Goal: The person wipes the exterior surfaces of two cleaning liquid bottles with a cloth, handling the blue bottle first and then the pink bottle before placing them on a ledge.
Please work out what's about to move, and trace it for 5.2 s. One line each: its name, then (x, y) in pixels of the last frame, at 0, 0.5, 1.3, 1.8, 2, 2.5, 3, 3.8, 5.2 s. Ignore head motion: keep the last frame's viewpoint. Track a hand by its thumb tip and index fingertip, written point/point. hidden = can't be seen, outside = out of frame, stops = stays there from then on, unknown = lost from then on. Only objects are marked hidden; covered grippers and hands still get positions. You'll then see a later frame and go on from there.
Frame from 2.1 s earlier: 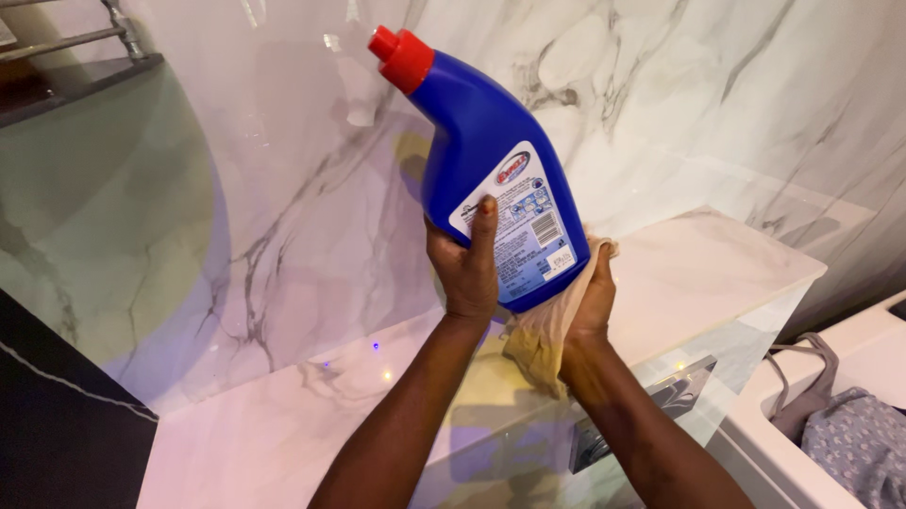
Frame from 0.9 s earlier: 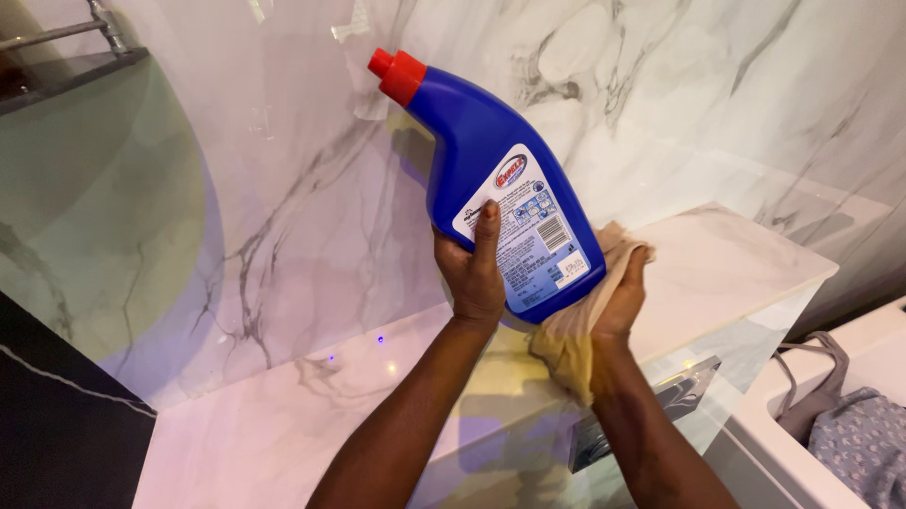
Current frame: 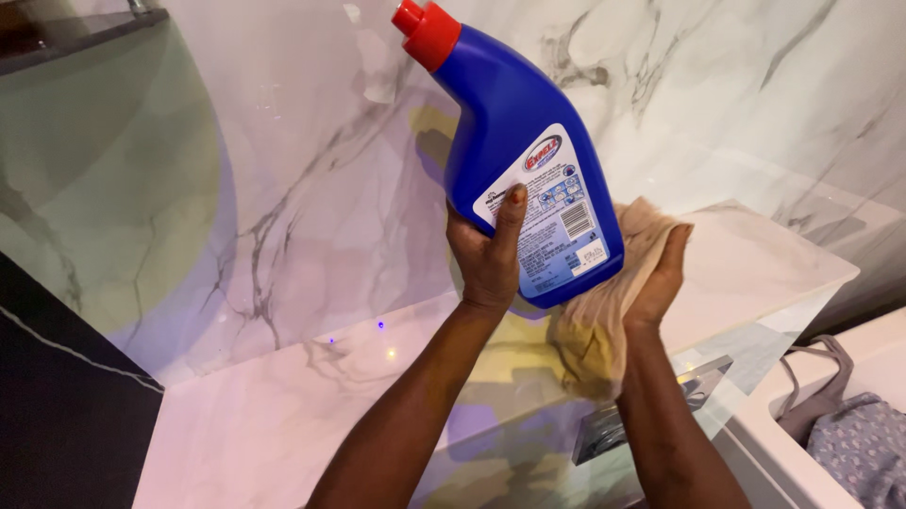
blue cleaner bottle with red cap: (522, 158) (523, 173) (576, 170) (573, 185) (567, 183) (563, 204) (578, 230) (600, 239) (581, 219)
beige cloth: (606, 304) (606, 237) (588, 230) (584, 204) (572, 235) (589, 218) (604, 128) (651, 152) (642, 261)
left hand: (517, 193)/(498, 167) (517, 189)/(500, 167) (487, 193)/(528, 214) (498, 220)/(524, 189) (497, 203)/(529, 208) (500, 219)/(536, 196) (570, 242)/(552, 199) (592, 267)/(590, 231) (570, 238)/(517, 196)
right hand: (693, 227)/(627, 193) (569, 238)/(613, 192) (528, 273)/(522, 219) (524, 247)/(521, 184) (527, 281)/(528, 232) (553, 263)/(542, 209) (573, 120)/(586, 73) (628, 135)/(641, 81) (646, 200)/(588, 193)

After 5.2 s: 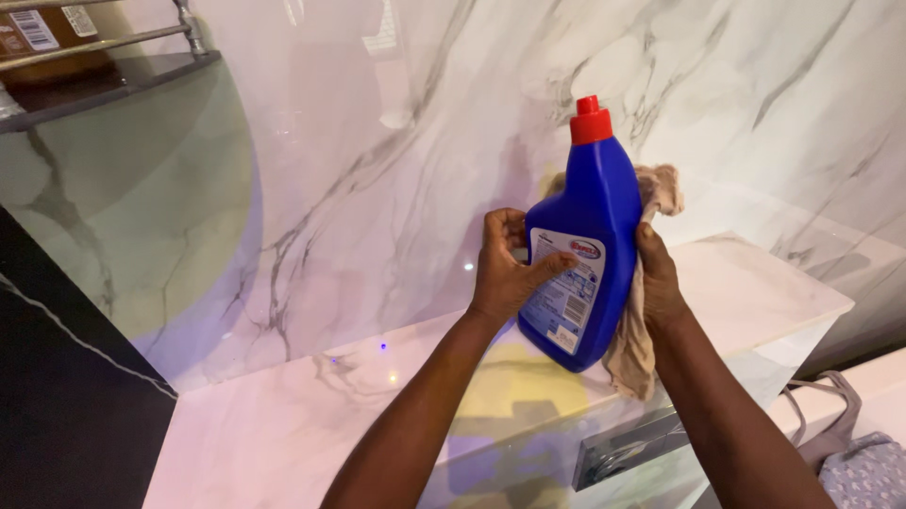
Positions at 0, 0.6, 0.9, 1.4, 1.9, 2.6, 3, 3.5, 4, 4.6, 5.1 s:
blue cleaner bottle with red cap: (583, 240) (566, 234) (555, 231) (546, 229) (556, 228) (556, 240) (556, 252) (562, 254) (559, 250) (558, 249) (552, 249)
beige cloth: (640, 283) (610, 271) (585, 277) (585, 257) (578, 277) (602, 226) (581, 191) (599, 188) (663, 141) (638, 187) (617, 197)
left hand: (572, 258)/(524, 217) (545, 240)/(559, 229) (524, 232)/(562, 231) (538, 246)/(550, 254) (527, 244)/(564, 243) (529, 253)/(565, 245) (567, 273)/(574, 252) (567, 293)/(578, 256) (551, 285)/(560, 246) (547, 288)/(561, 246) (542, 284)/(545, 213)
right hand: (644, 225)/(590, 216) (583, 277)/(573, 257) (540, 304)/(556, 254) (531, 286)/(543, 226) (543, 309)/(539, 259) (542, 260)/(553, 199) (552, 163)/(545, 113) (565, 108)/(568, 129) (672, 42)/(623, 87) (612, 98)/(589, 112) (605, 148)/(614, 131)

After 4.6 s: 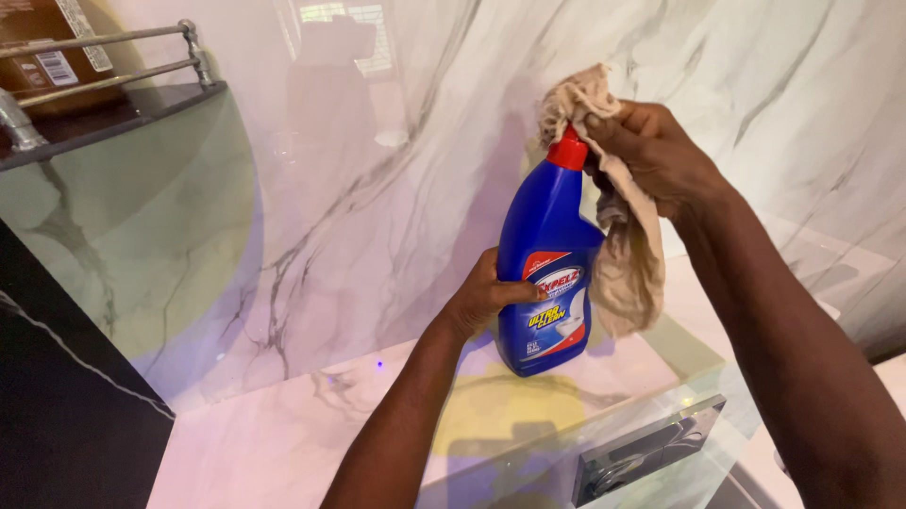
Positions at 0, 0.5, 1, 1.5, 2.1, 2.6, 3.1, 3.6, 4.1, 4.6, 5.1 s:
blue cleaner bottle with red cap: (549, 260) (543, 261) (542, 265) (543, 265) (533, 261) (536, 257) (530, 257) (532, 256) (530, 251) (530, 249) (527, 238)
beige cloth: (620, 198) (601, 208) (606, 254) (636, 258) (593, 249) (620, 232) (589, 281) (583, 281) (565, 301) (589, 322) (527, 297)
left hand: (541, 298)/(552, 258) (535, 295)/(535, 227) (520, 294)/(535, 235) (516, 283)/(514, 229) (510, 283)/(510, 229) (510, 277)/(511, 225) (510, 274)/(509, 223) (511, 275)/(509, 223) (510, 272)/(504, 224) (514, 270)/(503, 222) (510, 237)/(499, 211)
right hand: (590, 117)/(570, 131) (587, 163)/(594, 147) (588, 230)/(575, 211) (620, 219)/(607, 205) (574, 222)/(562, 198) (613, 193)/(600, 169) (600, 229)/(585, 206) (605, 223)/(589, 205) (565, 277)/(585, 232) (596, 285)/(585, 268) (558, 336)/(532, 303)

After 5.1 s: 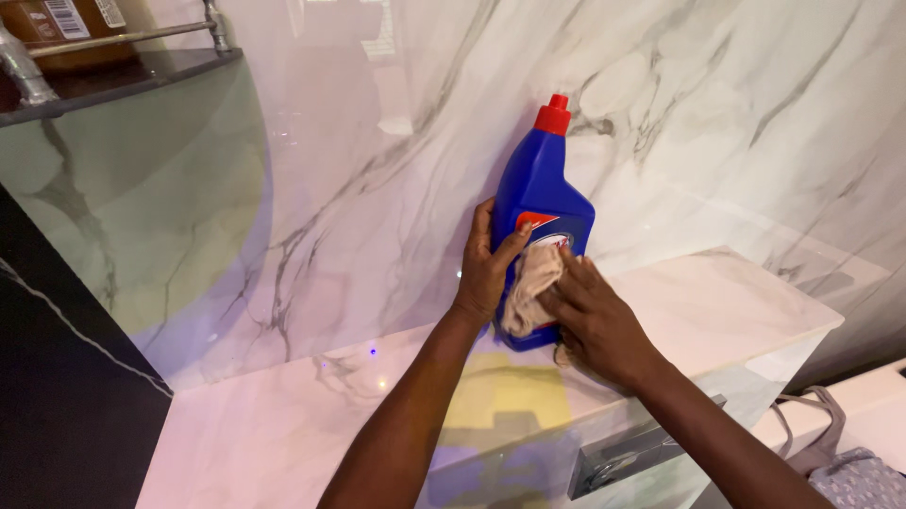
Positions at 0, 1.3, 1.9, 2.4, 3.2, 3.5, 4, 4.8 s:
blue cleaner bottle with red cap: (544, 226) (549, 232) (552, 233) (547, 229) (546, 230) (555, 236) (565, 244) (549, 239)
beige cloth: (537, 287) (550, 294) (534, 305) (580, 216) (593, 267) (599, 289) (601, 325) (595, 242)
left hand: (527, 224)/(515, 197) (513, 214)/(524, 195) (513, 216)/(527, 198) (512, 217)/(526, 197) (503, 212)/(523, 196) (505, 213)/(518, 194) (527, 223)/(525, 210) (552, 245)/(561, 234)
right hand: (566, 328)/(542, 293) (599, 318)/(570, 294) (575, 340)/(552, 317) (624, 252)/(603, 221) (608, 219)/(592, 197) (622, 230)/(595, 218) (610, 285)/(596, 266) (580, 246)/(584, 202)

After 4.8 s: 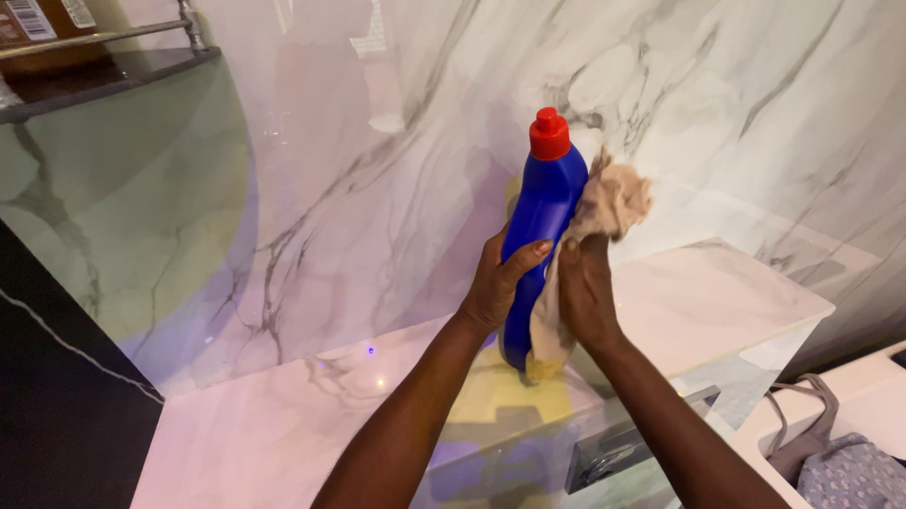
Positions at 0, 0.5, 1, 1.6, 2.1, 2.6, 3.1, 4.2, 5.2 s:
blue cleaner bottle with red cap: (541, 238) (546, 241) (551, 243) (544, 259) (567, 268) (554, 268) (561, 270) (546, 232) (537, 199)
beige cloth: (587, 240) (578, 271) (589, 280) (588, 185) (624, 201) (578, 215) (608, 207) (565, 299) (569, 337)
left hand: (543, 244)/(553, 232) (541, 245)/(554, 236) (543, 248)/(548, 202) (545, 250)/(555, 197) (556, 262)/(581, 223) (554, 259)/(568, 224) (555, 263)/(571, 219) (496, 210)/(518, 193) (544, 240)/(533, 220)
right hand: (571, 244)/(576, 199) (578, 246)/(590, 204) (553, 298)/(551, 257) (555, 170)/(580, 118) (565, 171)/(536, 140) (545, 155)/(564, 123) (552, 182)/(536, 143) (599, 221)/(590, 203) (596, 265)/(564, 240)

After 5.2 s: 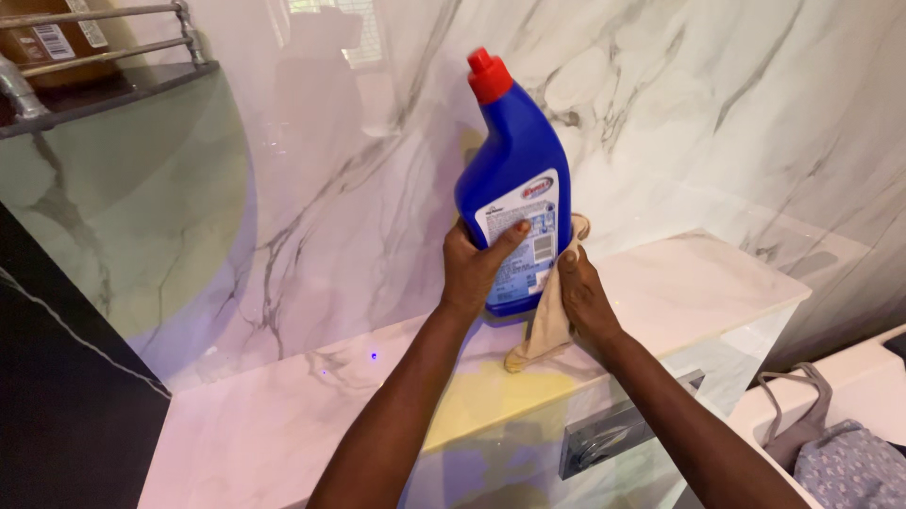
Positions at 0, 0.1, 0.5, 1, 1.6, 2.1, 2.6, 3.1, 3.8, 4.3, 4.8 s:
blue cleaner bottle with red cap: (515, 191) (520, 183) (545, 171) (556, 154) (510, 164) (495, 179) (500, 182) (504, 188) (431, 227) (341, 260) (271, 281)
beige cloth: (549, 311) (555, 308) (608, 319) (609, 332) (603, 323) (596, 288) (620, 291) (608, 309) stops
left hand: (523, 227)/(514, 211) (531, 219)/(517, 202) (562, 207)/(540, 191) (571, 197)/(543, 181) (529, 198)/(504, 181) (514, 209)/(486, 192) (515, 216)/(486, 202) (518, 223)/(494, 208) (446, 266)/(423, 250) (358, 299)/(333, 281) (293, 317)/(257, 308)
right hand: (572, 248)/(545, 230) (584, 242)/(546, 234) (619, 231)/(569, 231) (582, 245)/(534, 258) (600, 241)/(548, 249) (585, 241)/(573, 255) (597, 276)/(627, 274) (536, 250)/(528, 214) (466, 286)/(453, 251) (385, 317)/(369, 281) (322, 332)/(305, 293)

